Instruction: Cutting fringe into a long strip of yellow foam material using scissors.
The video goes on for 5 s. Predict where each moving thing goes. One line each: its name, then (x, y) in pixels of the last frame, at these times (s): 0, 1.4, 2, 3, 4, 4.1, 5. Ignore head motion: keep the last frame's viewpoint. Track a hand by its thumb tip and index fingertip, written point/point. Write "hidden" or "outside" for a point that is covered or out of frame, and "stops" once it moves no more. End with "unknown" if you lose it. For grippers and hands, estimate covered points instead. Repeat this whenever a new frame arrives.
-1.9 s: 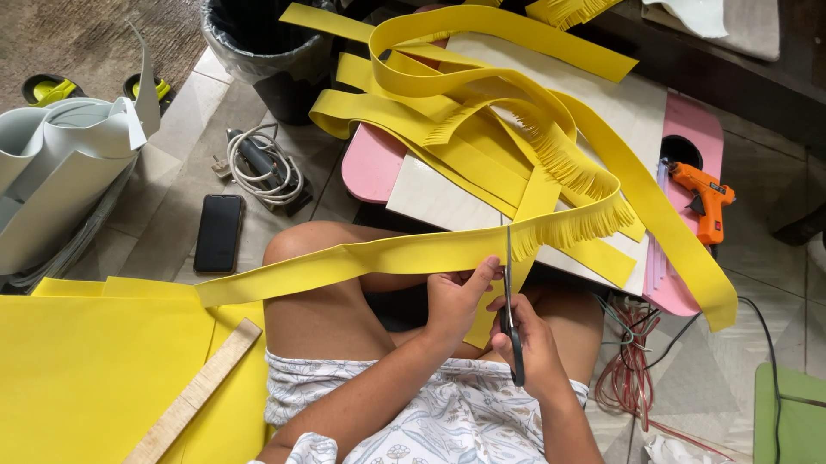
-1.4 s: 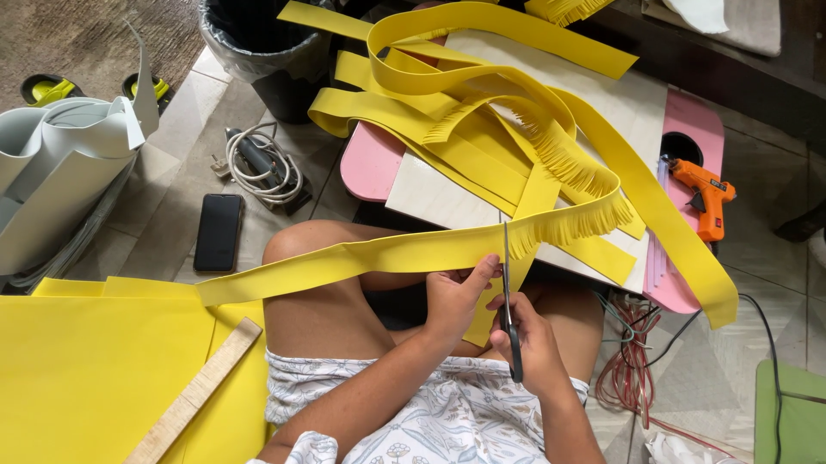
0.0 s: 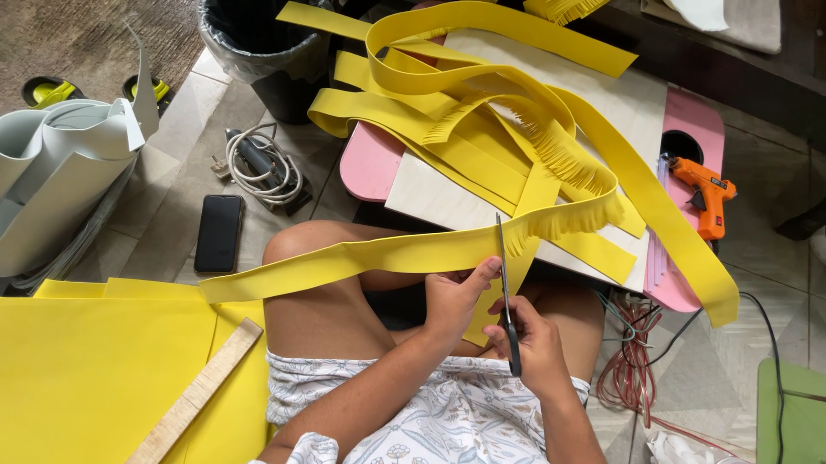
black-handled scissors: (506, 304) (508, 305) (513, 297) (536, 335) (649, 449) (665, 463) outside
fringed yellow foam strip: (490, 244) (494, 245) (503, 264) (474, 238) (452, 319) (450, 325) (450, 387)
left hand: (495, 265)/(492, 265) (499, 270)/(493, 271) (494, 269)/(497, 284) (438, 262)/(442, 251) (425, 352)/(434, 326) (422, 355)/(432, 328) (395, 440)/(425, 362)
right hand: (482, 331)/(492, 314) (486, 334)/(494, 318) (503, 321)/(492, 300) (511, 356)/(519, 335) (620, 462)/(609, 429) outside/(625, 442) outside

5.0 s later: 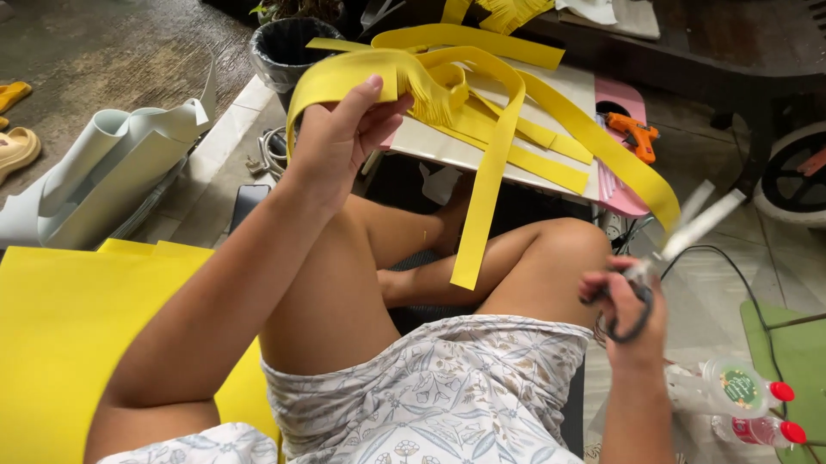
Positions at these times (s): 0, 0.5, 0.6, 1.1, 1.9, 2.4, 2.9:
black-handled scissors: (649, 267) (498, 170) (501, 167) (598, 121) outside (486, 143) (450, 209)
fringed yellow foam strip: (400, 72) (376, 65) (368, 60) (353, 28) outside (435, 91) (435, 90)
plain yellow foam strip: (480, 58) (471, 51) (472, 50) (488, 59) outside stops
left hand: (373, 86)/(390, 86) (351, 79)/(371, 80) (338, 76)/(361, 85) (319, 42)/(342, 56) outside (426, 95)/(425, 106) (426, 97)/(409, 77)
right hand: (616, 278)/(617, 262) (479, 192)/(501, 174) (483, 188)/(498, 176) (587, 150)/(597, 128) outside (471, 151)/(471, 146) (445, 223)/(443, 217)

